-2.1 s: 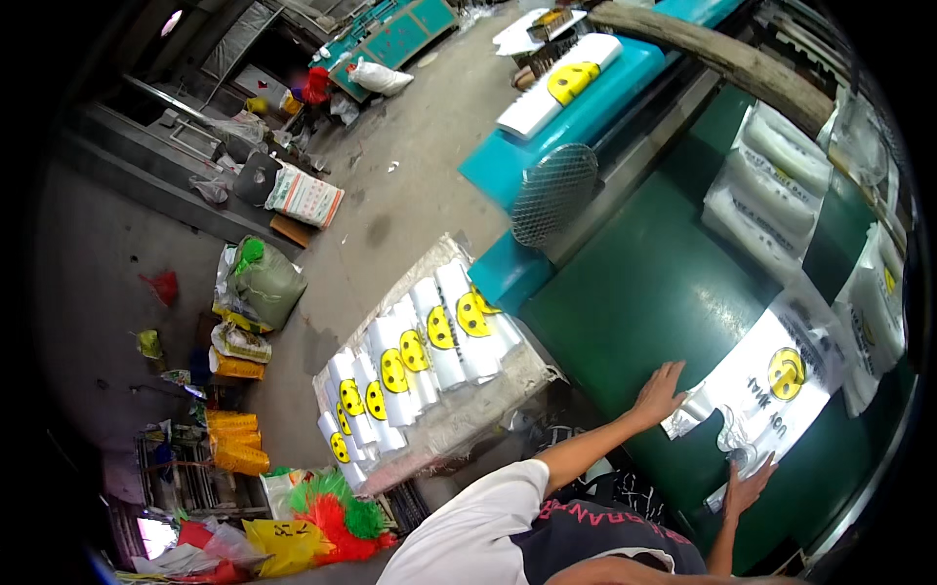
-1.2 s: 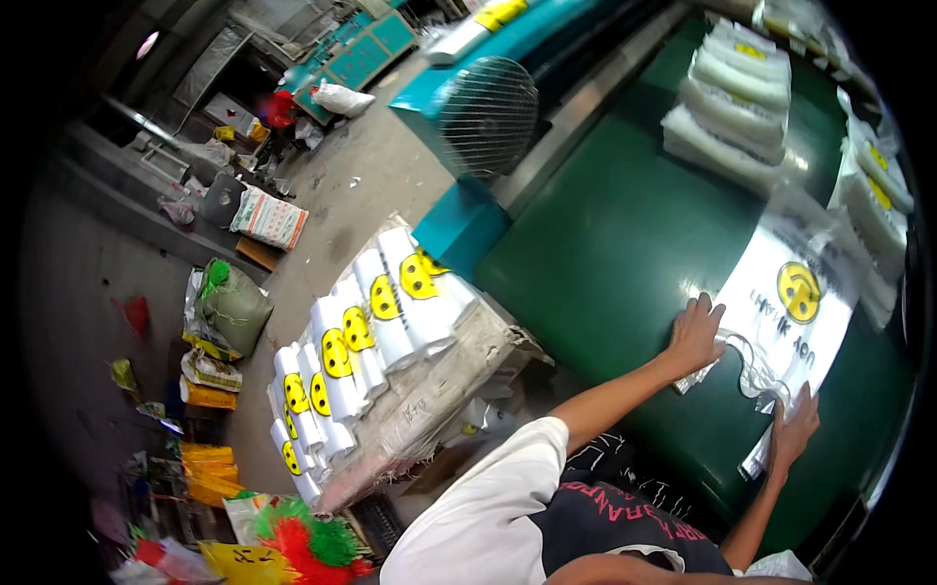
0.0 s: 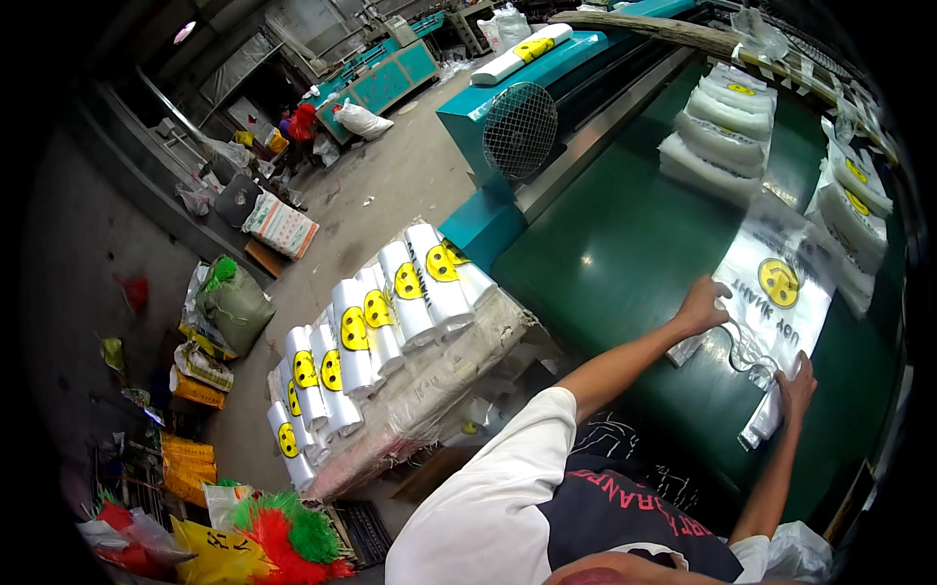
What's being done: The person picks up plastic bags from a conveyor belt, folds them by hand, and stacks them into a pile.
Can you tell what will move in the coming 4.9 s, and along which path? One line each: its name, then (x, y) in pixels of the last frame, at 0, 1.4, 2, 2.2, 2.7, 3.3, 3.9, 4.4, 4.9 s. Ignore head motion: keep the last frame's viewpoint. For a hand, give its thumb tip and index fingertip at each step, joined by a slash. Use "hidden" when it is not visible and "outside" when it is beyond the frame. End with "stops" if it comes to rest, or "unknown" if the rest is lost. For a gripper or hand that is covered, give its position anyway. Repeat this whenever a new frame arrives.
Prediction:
bundle of white smiley-face plastic bags: (772, 292) (767, 313) (763, 317) (762, 320) (762, 317) (762, 318) (762, 317) (760, 316) (742, 313)
left hand: (726, 313)/(726, 296) (692, 349)/(700, 335) (690, 362)/(698, 349) (684, 367)/(692, 354) (683, 373)/(690, 355) (685, 368)/(688, 344) (683, 368)/(685, 347) (689, 361)/(691, 339) (687, 339)/(686, 319)
right hand: (778, 376)/(802, 351) (791, 398)/(809, 388) (788, 409)/(807, 397) (786, 410)/(807, 398) (786, 415)/(802, 403) (786, 417)/(802, 406) (786, 418)/(801, 407) (785, 419)/(800, 407) (775, 417)/(782, 406)

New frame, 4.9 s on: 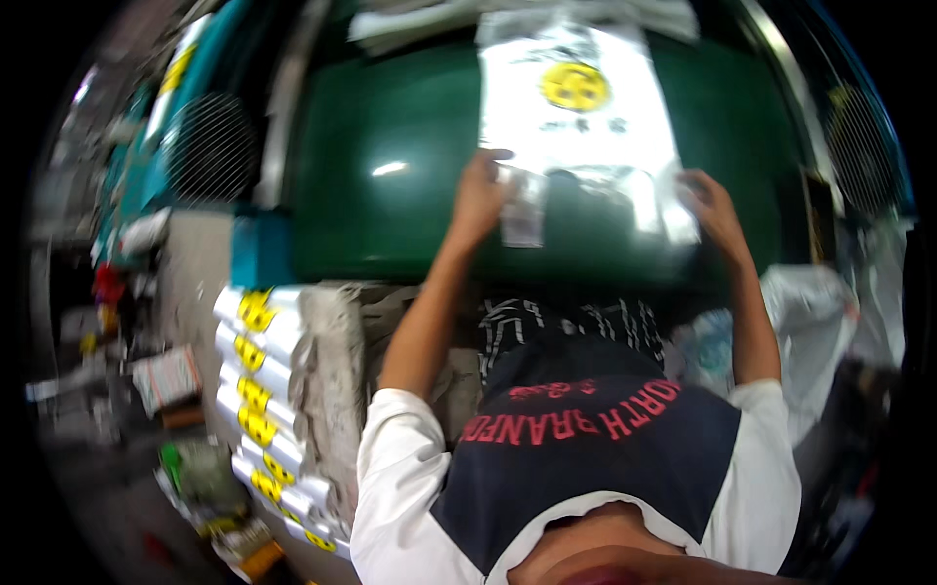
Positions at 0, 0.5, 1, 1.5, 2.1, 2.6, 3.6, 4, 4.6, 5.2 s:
bundle of white smiley-face plastic bags: (577, 111) (610, 95) (609, 87) (614, 71) (618, 71) (619, 63) (604, 125) (590, 160) (611, 172) (637, 144)
left hand: (530, 175)/(516, 155) (593, 184)/(612, 141) (588, 120)/(586, 111) (560, 120)/(576, 81) (572, 126)/(544, 93) (603, 111)/(595, 98) (626, 197)/(627, 160) (611, 199)/(603, 164) (590, 235)/(614, 178) (593, 138)/(590, 113)
right hand: (688, 192)/(688, 176) (650, 152)/(635, 127) (638, 119)/(643, 111) (637, 125)/(636, 110) (651, 121)/(653, 81) (622, 104)/(628, 103) (666, 113)/(668, 80) (680, 155)/(665, 137) (644, 225)/(640, 172) (655, 128)/(666, 137)

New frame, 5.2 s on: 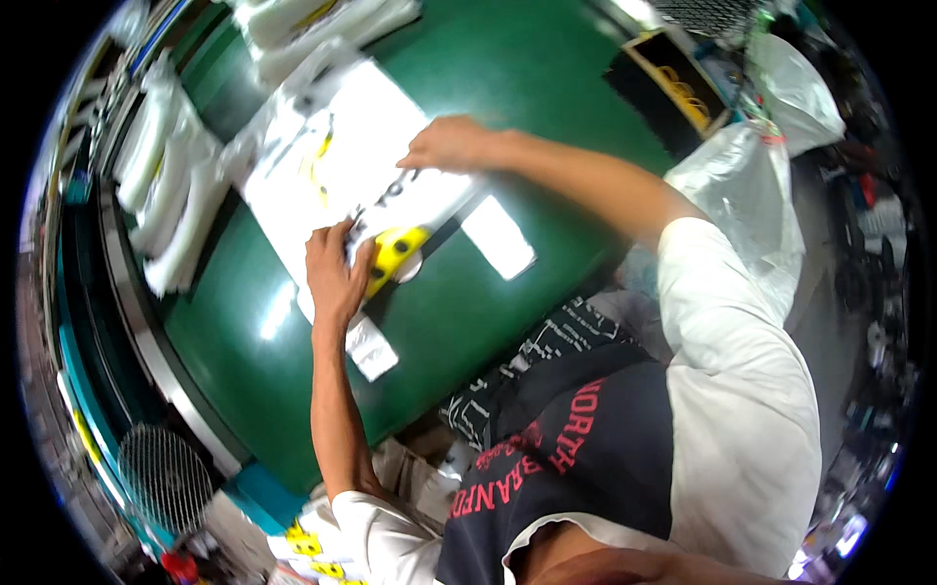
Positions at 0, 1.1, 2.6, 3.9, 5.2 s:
bundle of white smiley-face plastic bags: (398, 241) (476, 302) (324, 562) (330, 575) (330, 575)
bundle of white smiley-face plastic bags: (340, 161) (340, 161) (394, 207) (388, 222) (393, 204)
left hand: (372, 245)/(350, 223) (388, 322)/(419, 260) (307, 565)/(292, 579) (423, 306)/(402, 265) (426, 263)/(421, 225)
right hand: (411, 170)/(431, 158) (674, 51)/(672, 49) (456, 286)/(410, 276) (479, 260)/(481, 242) (455, 162)/(471, 152)

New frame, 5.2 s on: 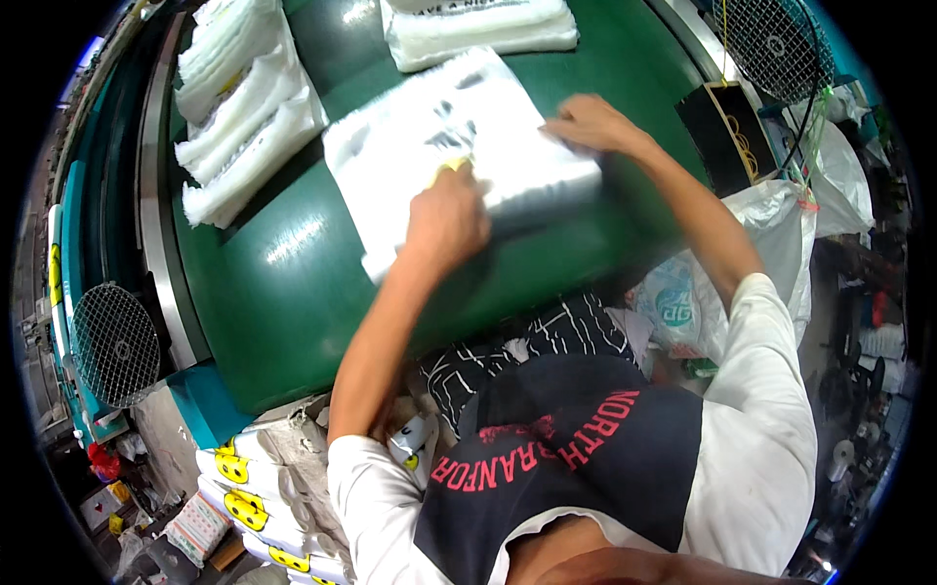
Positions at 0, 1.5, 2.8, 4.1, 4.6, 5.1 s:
bundle of white smiley-face plastic bags: (461, 161) (504, 215) (527, 428) (249, 504) stops
bundle of white smiley-face plastic bags: (483, 32) (483, 32) (483, 32) (521, 195) (600, 200) (504, 148)
left hand: (484, 221)/(492, 183) (468, 218)/(456, 181) (490, 372)/(478, 342) (426, 289)/(394, 236) (343, 289)/(323, 239) (398, 159)/(408, 162)
right hand: (541, 142)/(555, 141) (547, 150)/(563, 145) (680, 200)/(637, 212) (649, 295)/(603, 222) (747, 218)/(741, 158) (592, 164)/(596, 117)

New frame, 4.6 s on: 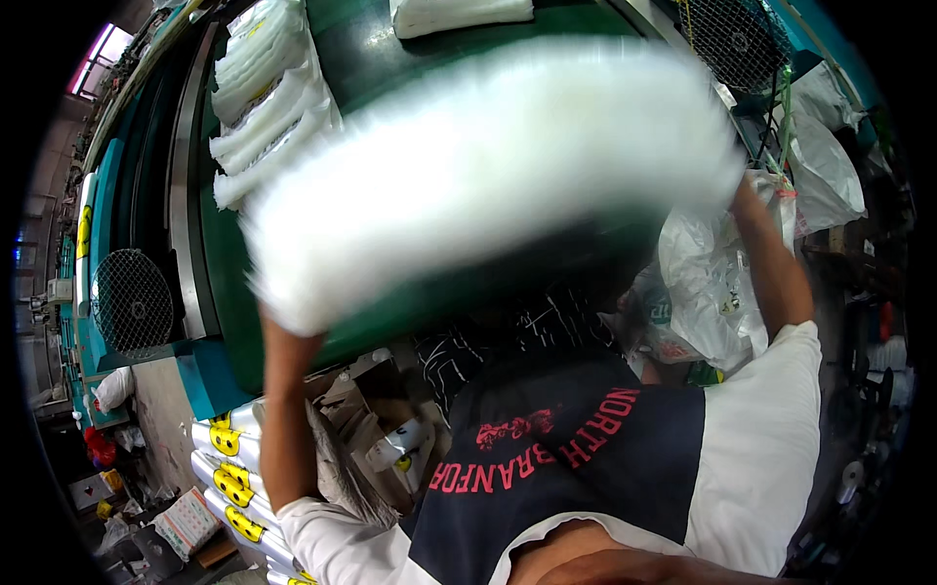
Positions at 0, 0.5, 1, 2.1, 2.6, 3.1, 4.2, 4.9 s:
bundle of white smiley-face plastic bags: (490, 168) (449, 164) (437, 158) (452, 157) (449, 176) (451, 183) (445, 147) (454, 214)
left hand: (322, 273)/(306, 236) (367, 182)/(378, 187) (392, 249)/(374, 216) (342, 150)/(350, 131) (433, 213)/(446, 227) (465, 275)/(446, 218) (453, 201)/(465, 168) (479, 263)/(471, 217)
right hand: (655, 169)/(639, 120) (528, 165)/(531, 126) (520, 226)/(515, 166) (560, 107)/(519, 121) (505, 197)/(509, 221) (523, 233)/(502, 187) (486, 146)/(512, 154) (546, 198)/(535, 175)

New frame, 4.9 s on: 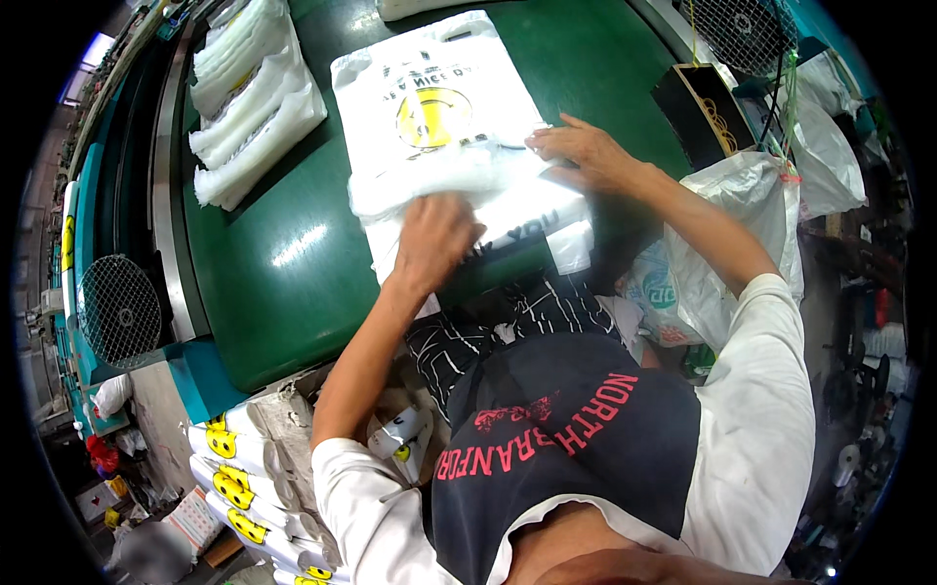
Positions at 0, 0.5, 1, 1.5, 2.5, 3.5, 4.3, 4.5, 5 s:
bundle of white smiley-face plastic bags: (454, 193) (480, 184) (486, 198) (503, 152) (287, 539) (248, 493) stops
bundle of white smiley-face plastic bags: (432, 105) (432, 105) (432, 105) (432, 105) (418, 147) (459, 160) (444, 139) (432, 128) (465, 173)
left hand: (480, 245)/(472, 196) (416, 198)/(405, 172) (470, 200)/(427, 193) (480, 197)/(497, 194) (271, 554)/(265, 560) (429, 250)/(427, 229) (436, 162)/(424, 159) (447, 170)/(456, 137) (467, 213)/(460, 169)
right hand: (552, 176)/(541, 152) (498, 148)/(520, 146) (711, 131)/(715, 128) (632, 113)/(637, 101) (477, 216)/(445, 174) (595, 207)/(572, 183) (484, 140)/(495, 132) (471, 118)/(498, 124) (532, 123)/(523, 118)

